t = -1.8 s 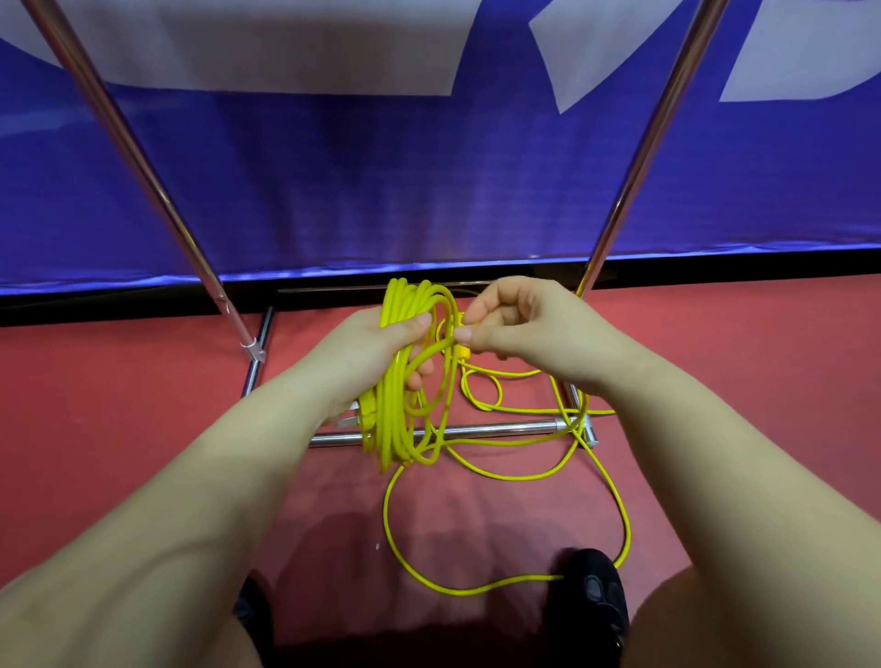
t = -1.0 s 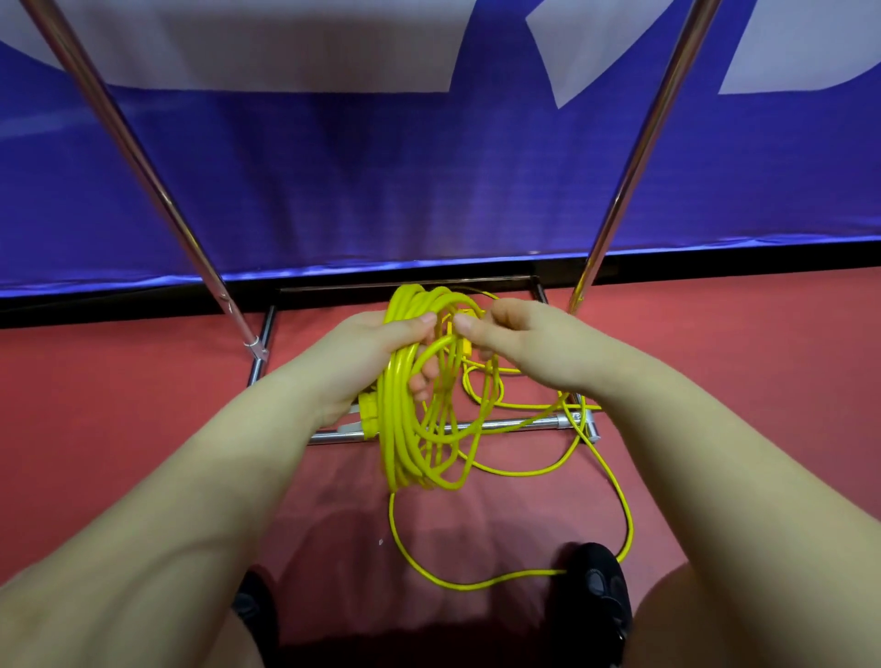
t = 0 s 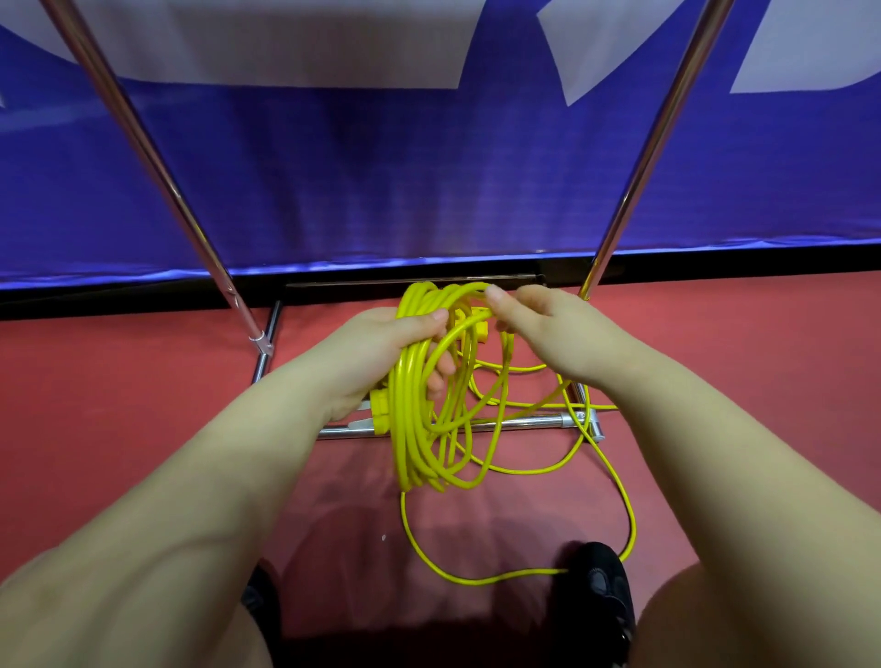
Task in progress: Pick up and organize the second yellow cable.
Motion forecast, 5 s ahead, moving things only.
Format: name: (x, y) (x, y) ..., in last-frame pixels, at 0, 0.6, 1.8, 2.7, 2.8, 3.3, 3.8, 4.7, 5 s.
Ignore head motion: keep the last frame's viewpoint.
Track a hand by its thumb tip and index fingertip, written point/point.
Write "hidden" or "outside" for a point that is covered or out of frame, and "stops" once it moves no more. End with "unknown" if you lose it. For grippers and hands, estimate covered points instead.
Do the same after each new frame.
yellow extension cable: (434, 387) (435, 397) (443, 378) (404, 360) (400, 360) (376, 367) (407, 351) (364, 349) (385, 357)
left hand: (451, 313)/(452, 346) (468, 322)/(457, 359) (482, 358)/(491, 366) (418, 296)/(427, 307) (409, 297)/(417, 305) (387, 289)/(386, 311) (446, 317)/(451, 321) (374, 282)/(379, 289) (407, 302)/(411, 308)
right hand: (482, 293)/(501, 328) (464, 306)/(486, 327) (505, 260)/(496, 275) (429, 353)/(431, 369) (428, 367)/(435, 389) (518, 334)/(528, 330) (489, 360)/(488, 371) (522, 279)/(530, 281) (553, 271)/(551, 274)

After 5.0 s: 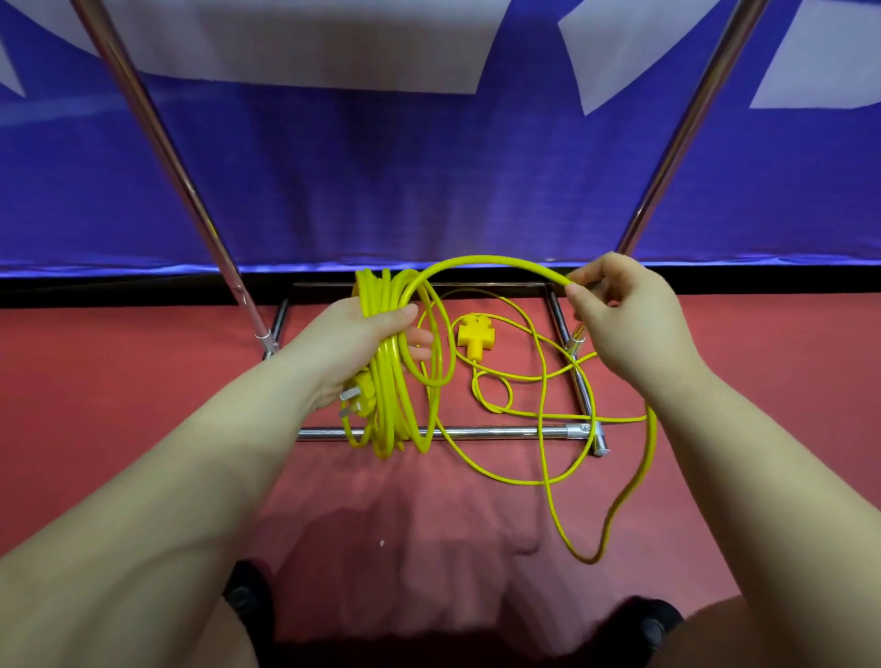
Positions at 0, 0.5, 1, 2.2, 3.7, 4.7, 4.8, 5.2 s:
yellow extension cable: (394, 361) (399, 368) (456, 399) (406, 349) (398, 351) (421, 369) (428, 372) (442, 389)
left hand: (418, 306)/(422, 313) (427, 315)/(429, 324) (488, 344)/(480, 351) (432, 300)/(428, 314) (399, 285)/(418, 289) (462, 349)/(466, 346) (468, 359)/(478, 350) (472, 340)/(488, 337)
right hand: (568, 281)/(566, 284) (533, 329)/(531, 335) (491, 311)/(516, 316) (546, 284)/(540, 298) (446, 390)/(453, 382) (501, 325)/(497, 313) (506, 305)/(531, 308) (473, 330)/(498, 333)

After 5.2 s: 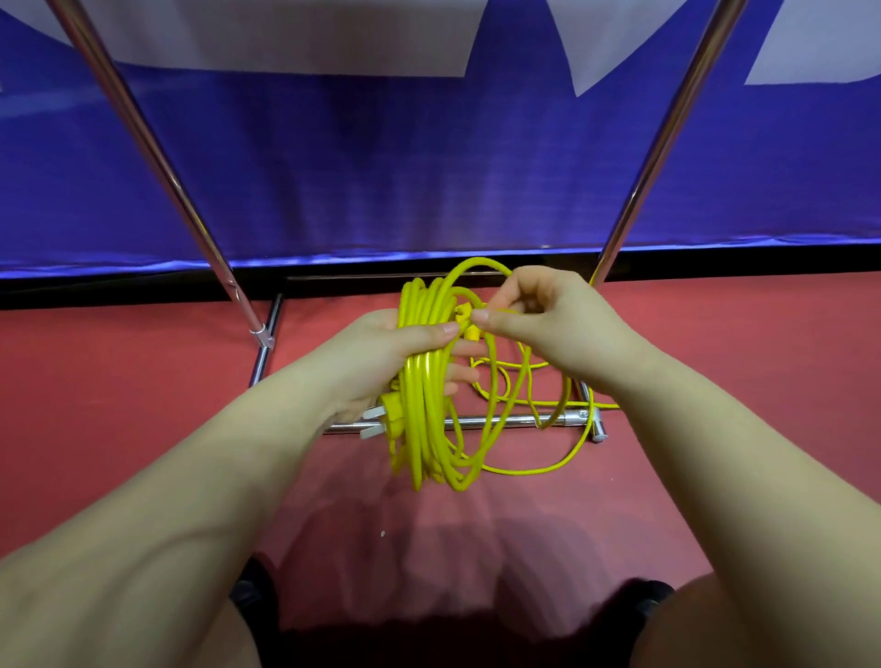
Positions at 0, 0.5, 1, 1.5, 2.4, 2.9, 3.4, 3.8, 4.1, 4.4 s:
yellow extension cable: (434, 379) (403, 347) (433, 385) (411, 346) (419, 353) (411, 348) (383, 348) (350, 338) (352, 336) (374, 336)
left hand: (463, 328)/(479, 325) (416, 294)/(423, 309) (460, 330)/(471, 346) (446, 298)/(429, 318) (486, 334)/(449, 327) (441, 290)/(430, 303) (384, 250)/(388, 292) (330, 231)/(341, 273) (347, 232)/(354, 280) (394, 277)/(390, 301)
right hand: (464, 317)/(489, 321) (506, 276)/(519, 265) (460, 341)/(473, 336) (495, 373)/(522, 379) (514, 237)/(503, 253) (438, 334)/(457, 346) (461, 349)/(452, 333) (490, 361)/(492, 346) (514, 328)/(515, 319) (529, 368)/(527, 384)

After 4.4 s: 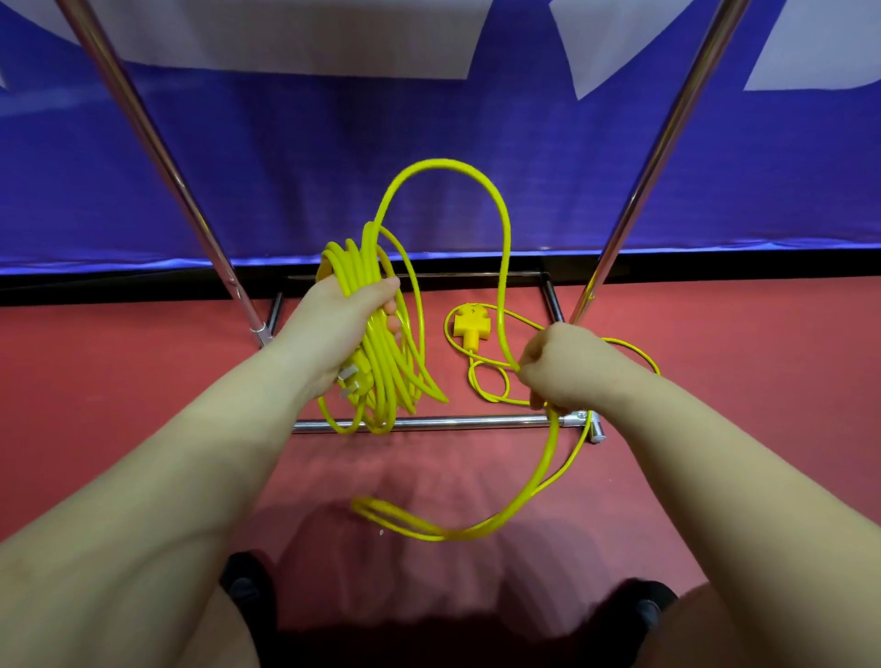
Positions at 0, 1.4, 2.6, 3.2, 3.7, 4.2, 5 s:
yellow extension cable: (376, 335) (439, 371) (442, 386) (388, 352) (432, 363) (402, 358) (364, 365)
left hand: (397, 276)/(393, 300) (472, 331)/(488, 323) (472, 340)/(474, 343) (433, 299)/(426, 311) (475, 351)/(472, 340) (431, 301)/(428, 297) (391, 301)/(393, 301)
right hand: (529, 367)/(527, 384) (463, 314)/(488, 334) (499, 289)/(532, 352) (497, 315)/(504, 326) (533, 253)/(524, 265) (434, 371)/(449, 364) (510, 307)/(528, 287)

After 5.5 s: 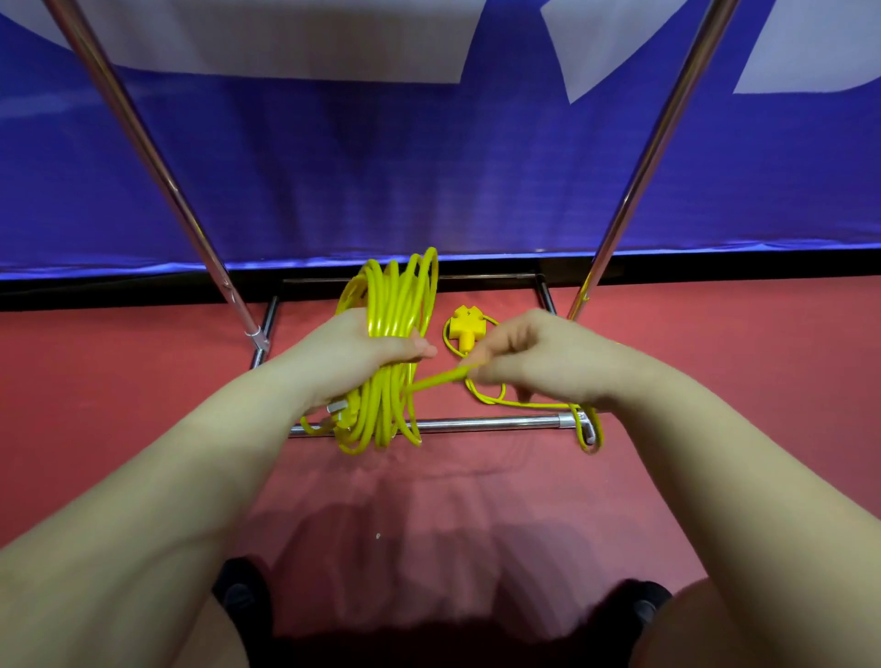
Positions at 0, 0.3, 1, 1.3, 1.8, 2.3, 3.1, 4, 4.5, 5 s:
yellow extension cable: (387, 357) (418, 390) (424, 382) (404, 352) (423, 389) (368, 322) (407, 366) (361, 355) (384, 352) (414, 381)
left hand: (433, 344)/(426, 351) (455, 359)/(466, 364) (458, 338)/(454, 355) (428, 302)/(432, 314) (472, 370)/(458, 362) (368, 253)/(370, 267) (450, 363)/(465, 343) (394, 301)/(396, 303) (442, 335)/(432, 346) (458, 362)/(459, 345)
right hand: (467, 375)/(457, 382) (474, 321)/(523, 298) (461, 318)/(468, 325) (520, 274)/(524, 264) (481, 299)/(485, 300) (486, 358)/(495, 368) (517, 241)/(507, 256) (500, 302)/(509, 316) (438, 346)/(452, 355) (451, 325)/(470, 318)

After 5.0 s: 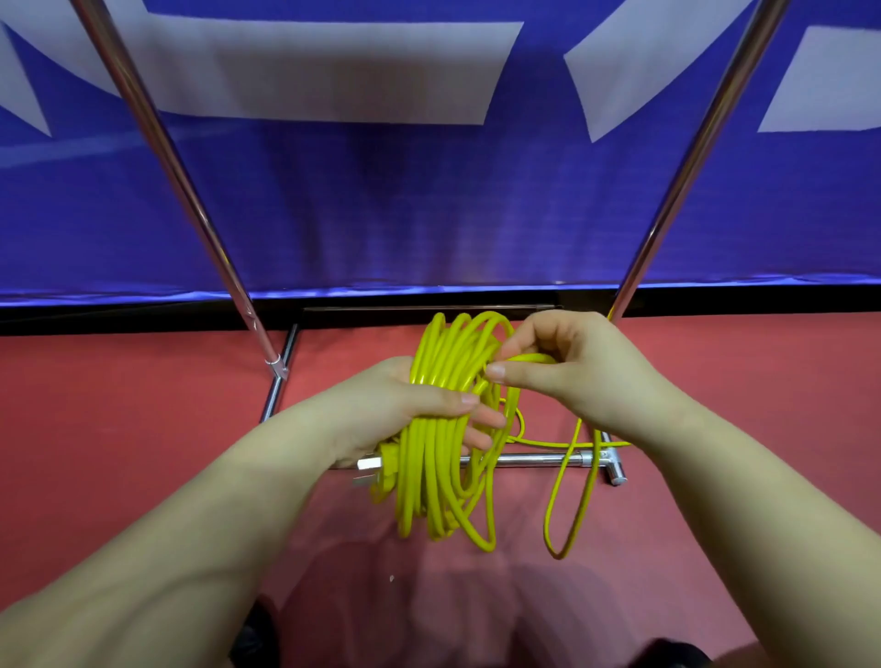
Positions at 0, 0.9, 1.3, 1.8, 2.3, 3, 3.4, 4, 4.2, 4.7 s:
yellow extension cable: (440, 427) (419, 409) (437, 419) (443, 408) (385, 369) (447, 404) (400, 375) (383, 392) (392, 395) (421, 385)
left hand: (487, 409)/(486, 388) (444, 349)/(459, 365) (484, 372)/(464, 397) (478, 357)/(471, 382) (417, 308)/(414, 318) (489, 383)/(497, 367) (421, 317)/(432, 322) (409, 318)/(408, 345) (420, 323)/(417, 345) (462, 358)/(474, 364)
right hand: (480, 370)/(499, 363) (498, 338)/(499, 339) (495, 338)/(517, 334) (485, 358)/(513, 387) (506, 381)/(527, 389) (510, 296)/(493, 322) (477, 374)/(501, 406) (551, 275)/(558, 276) (568, 271)/(574, 279) (493, 389)/(498, 399)

